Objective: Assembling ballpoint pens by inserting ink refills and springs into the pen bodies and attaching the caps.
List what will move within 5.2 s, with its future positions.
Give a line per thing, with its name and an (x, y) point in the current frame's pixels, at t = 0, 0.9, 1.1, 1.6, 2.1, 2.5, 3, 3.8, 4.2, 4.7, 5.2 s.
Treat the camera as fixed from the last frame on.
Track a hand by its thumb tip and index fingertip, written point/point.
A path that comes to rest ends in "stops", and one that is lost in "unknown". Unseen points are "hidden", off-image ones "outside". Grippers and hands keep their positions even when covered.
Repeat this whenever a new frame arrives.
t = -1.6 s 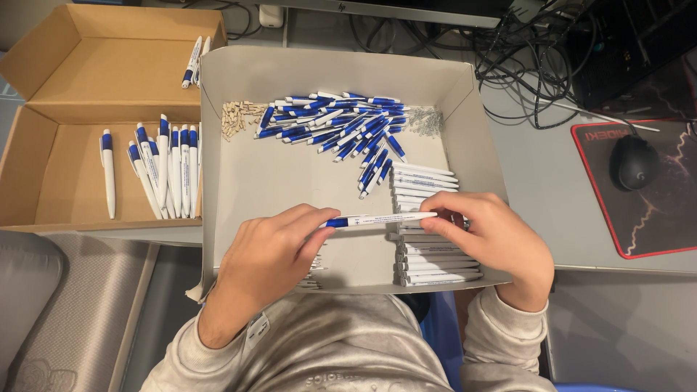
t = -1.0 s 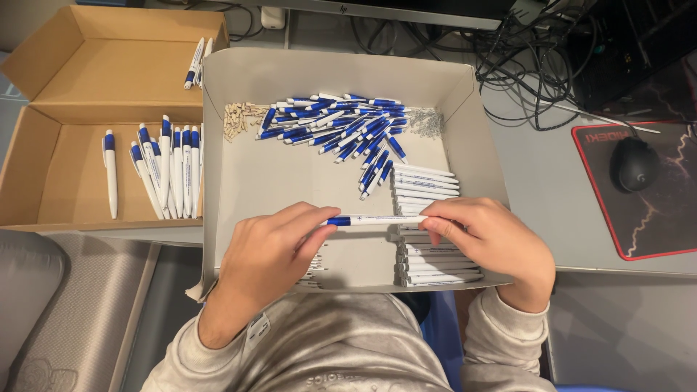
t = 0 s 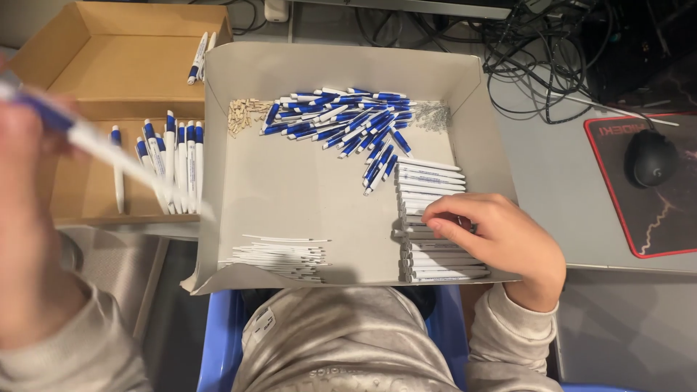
white pen with blue grip: (106, 151) (173, 160) (178, 163) (174, 163) (165, 157) stops
left hand: (22, 116)/(74, 122) (167, 114)/(161, 115) (170, 117)/(170, 123) (156, 120)/(168, 119) (159, 115)/(165, 121) (177, 123)/(171, 125) (230, 142)/(245, 143) (283, 236)/(278, 239) stops
right hand: (436, 223)/(426, 224) (435, 224)/(423, 222) (434, 225)/(423, 222) (434, 225)/(423, 222) (434, 225)/(424, 221) (435, 227)/(423, 222) (435, 227)/(425, 222) (436, 223)/(419, 221) (432, 204)/(420, 203) (429, 126)/(429, 123) (430, 124)/(432, 127)

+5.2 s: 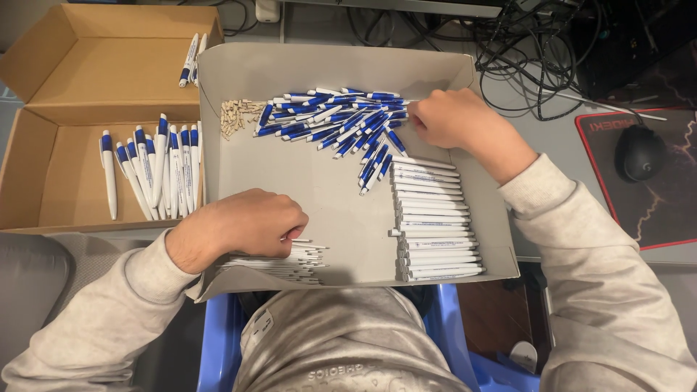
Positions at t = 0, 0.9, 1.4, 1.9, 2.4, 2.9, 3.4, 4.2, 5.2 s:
thin white ink refill: (298, 240) (318, 221) (327, 206) (331, 206) (329, 205) (328, 206) (329, 199) (329, 200) (326, 186)
small metal spring: hidden (360, 190) (354, 188) (348, 198) (345, 200) (342, 205) (339, 201) (337, 201) (335, 185)
white pen barrel: hidden hidden hidden hidden hidden hidden (418, 161) (410, 156) (366, 190)
left hand: (278, 240)/(277, 242) (316, 222)/(311, 224) (321, 205)/(322, 207) (324, 207)/(320, 207) (326, 204)/(338, 197) (330, 208)/(334, 208) (327, 197)/(325, 204) (323, 199)/(324, 200) (319, 188)/(320, 190)
right hand: (424, 122)/(426, 125) (365, 183)/(345, 178) (360, 187)/(350, 189) (359, 199)/(347, 198) (358, 205)/(360, 201) (377, 170)/(369, 170) (420, 153)/(413, 152) (420, 164)/(418, 160) (378, 196)/(366, 195)

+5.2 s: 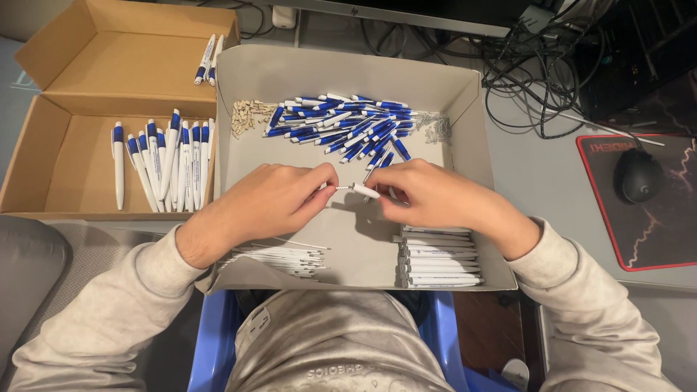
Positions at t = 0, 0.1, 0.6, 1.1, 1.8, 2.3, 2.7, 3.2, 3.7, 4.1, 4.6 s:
white pen barrel: (372, 194) (372, 194) (369, 200) (370, 196) (385, 207) (398, 229) (397, 229) (396, 228) (403, 221) stops
left hand: (327, 189)/(327, 191) (326, 189)/(326, 191) (332, 193)/(334, 197) (336, 206)/(361, 178) (251, 103)/(257, 108) (229, 114)/(237, 133) (232, 122)/(236, 137) (228, 123)/(236, 137) (255, 123)/(255, 126) (358, 153)/(365, 151) (406, 194)/(413, 196)
right hand: (383, 201)/(371, 199) (383, 201)/(371, 199) (380, 205)/(366, 203) (380, 204)/(368, 202) (384, 215)/(384, 210) (404, 236)/(393, 229) (402, 235)/(391, 228) (401, 235)/(390, 225) (412, 226)/(402, 218) stops

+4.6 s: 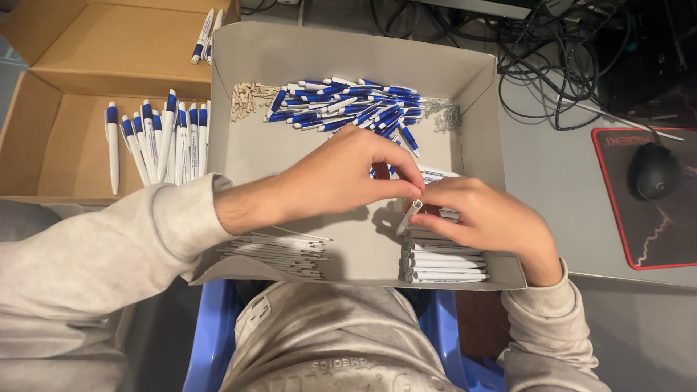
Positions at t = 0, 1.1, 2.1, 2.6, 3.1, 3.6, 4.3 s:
white pen barrel: (408, 218) (408, 224) (409, 218) (410, 219) (410, 213) (427, 210) (428, 212)
blue and white pen cap: hidden hidden hidden hidden hidden (403, 155) (409, 172)
left hand: (415, 190)/(422, 192) (412, 201)/(416, 204) (401, 208)/(414, 198) (350, 117)/(349, 110) (359, 116)/(350, 109) (390, 143)/(378, 147) (397, 157)/(384, 164)
right hand: (415, 217)/(406, 213) (416, 221)/(408, 219) (416, 220)/(413, 219) (414, 220)/(415, 219) (418, 214)/(415, 215) (431, 203)/(422, 206) (429, 206)/(426, 211)

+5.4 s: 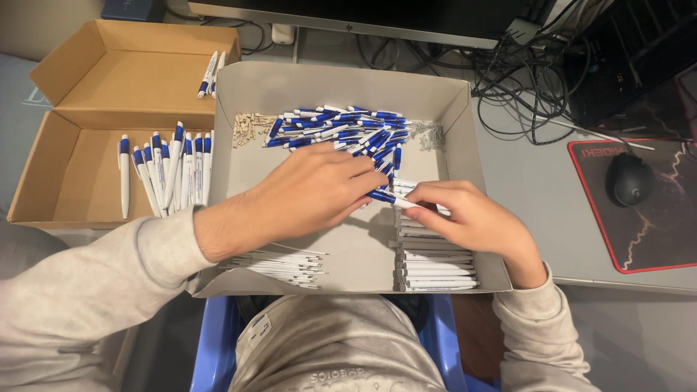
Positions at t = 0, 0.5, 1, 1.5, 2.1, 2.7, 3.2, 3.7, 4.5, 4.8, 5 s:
white pen barrel: (419, 209) (413, 206) (394, 220) (395, 227) (381, 223) (390, 222) stops
blue and white pen cap: (379, 195) (362, 212) (353, 222) (360, 230) (348, 225) (327, 224) (333, 225) stops
left hand: (370, 194)/(371, 191) (353, 220)/(361, 208) (341, 226)/(360, 213) (333, 233)/(359, 220) (346, 230)/(347, 251) (315, 233)/(340, 213) (322, 230)/(337, 216) stops
right hand: (410, 206)/(404, 216) (411, 209)/(398, 206) (394, 219)/(381, 221) (393, 222)/(380, 232) (387, 217)/(377, 217) (431, 226)/(416, 218) (423, 225)/(408, 218) (423, 222)/(405, 220) (424, 223)/(413, 225) (424, 228)/(413, 226) (424, 222)/(413, 229)

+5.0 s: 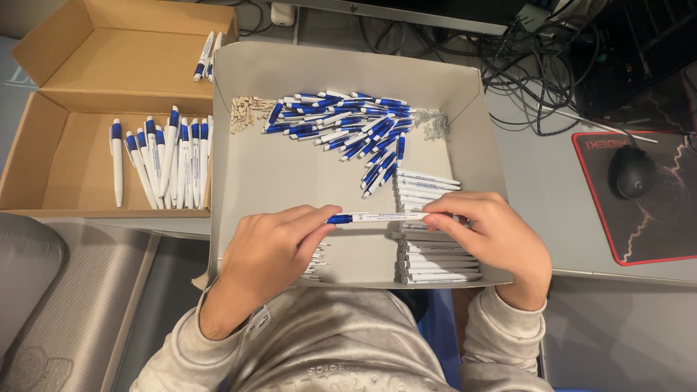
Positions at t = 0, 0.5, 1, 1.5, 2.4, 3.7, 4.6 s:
right hand: (430, 215)/(419, 222) (431, 219)/(419, 219) (429, 222)/(420, 217) (432, 217)/(418, 219) (429, 223)/(420, 219) (428, 225)/(422, 225) (427, 222)/(427, 235)

